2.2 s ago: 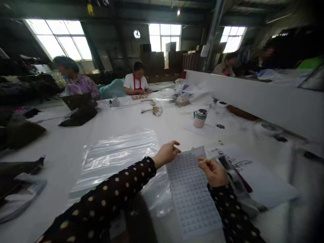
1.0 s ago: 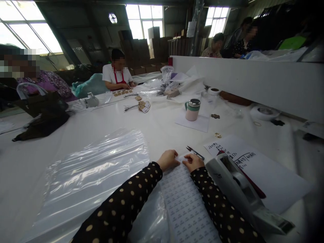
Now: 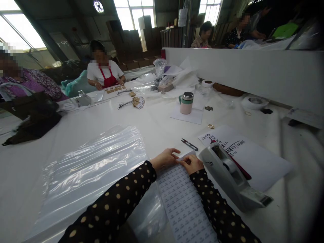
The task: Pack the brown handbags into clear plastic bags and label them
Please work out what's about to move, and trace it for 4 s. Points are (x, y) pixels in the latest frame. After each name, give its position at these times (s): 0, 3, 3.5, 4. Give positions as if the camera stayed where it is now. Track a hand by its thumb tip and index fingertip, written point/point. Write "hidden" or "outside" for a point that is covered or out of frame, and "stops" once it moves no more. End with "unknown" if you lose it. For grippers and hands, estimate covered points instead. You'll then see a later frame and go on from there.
white label sheet: (185, 205) outside stops
clear plastic bag: (148, 219) outside hidden outside

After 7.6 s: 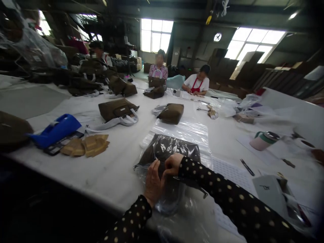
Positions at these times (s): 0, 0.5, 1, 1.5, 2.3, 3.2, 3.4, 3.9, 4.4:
brown handbag: (172, 155) (175, 153) (176, 154) (176, 154) (176, 154) (171, 163) (165, 167) stops
clear plastic bag: (172, 179) (175, 173) (174, 168) (175, 174) (172, 172) (170, 171) (161, 180) (163, 178) (163, 174)
left hand: (165, 174)/(159, 162) (165, 164)/(167, 156) (165, 230)/(169, 216) (162, 223)/(168, 217) (153, 206)/(156, 206) (137, 194)/(140, 197) (122, 199)/(126, 201) (160, 181)/(158, 181) (152, 184)/(156, 173)
right hand: (164, 173)/(170, 171) (199, 158)/(193, 153) (200, 193)/(196, 191) (198, 194)/(200, 189) (199, 209)/(193, 207) (190, 187)/(189, 185) (180, 190)/(184, 190) (180, 195)/(185, 190) (178, 188)/(184, 194)

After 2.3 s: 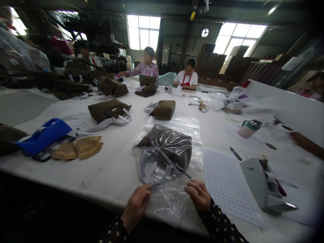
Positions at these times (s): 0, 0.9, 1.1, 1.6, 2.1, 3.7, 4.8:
brown handbag: (166, 147) (164, 155) (159, 160) (159, 158) (158, 158) hidden (158, 162)
clear plastic bag: (166, 164) (163, 163) (156, 172) (157, 170) (157, 166) hidden (156, 167)
left hand: (149, 197)/(152, 197) (133, 188)/(137, 190) (119, 194)/(123, 195) (154, 173)/(152, 173) (147, 176)/(150, 166) unknown
right hand: (191, 194)/(186, 193) (183, 176)/(182, 174) (174, 180)/(178, 180) (174, 183)/(179, 179) (171, 177)/(178, 183) (292, 210)/(305, 226) (167, 140)/(170, 132)

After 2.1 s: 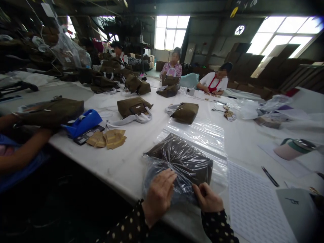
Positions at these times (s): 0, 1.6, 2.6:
right hand: (194, 186)/(200, 193) outside (191, 144)/(195, 137)

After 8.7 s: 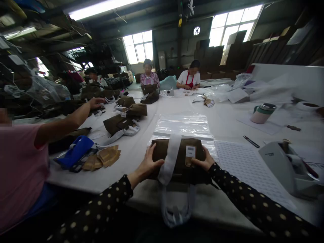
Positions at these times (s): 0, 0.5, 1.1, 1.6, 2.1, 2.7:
brown handbag: (178, 161) (179, 170) (178, 169) (178, 168) (178, 162) (178, 162)
left hand: (164, 162)/(155, 146) (179, 176)/(175, 156) (175, 163)/(173, 148) (173, 158)/(173, 147) (170, 139)/(169, 137) (172, 137)/(170, 137)
right hand: (193, 161)/(201, 148) (197, 172)/(206, 159) (184, 169)/(182, 156) (181, 171)/(181, 154) (192, 128)/(193, 129) (187, 138)/(187, 140)

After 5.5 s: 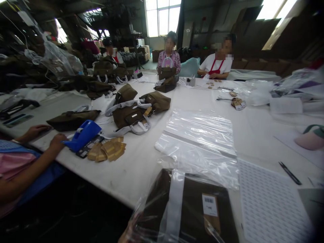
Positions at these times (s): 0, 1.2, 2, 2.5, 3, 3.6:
brown handbag: hidden (202, 204) (194, 186) (192, 184) (196, 158) (185, 162)
clear plastic bag: hidden (213, 180) (193, 166) (197, 164) (199, 142) (184, 182)

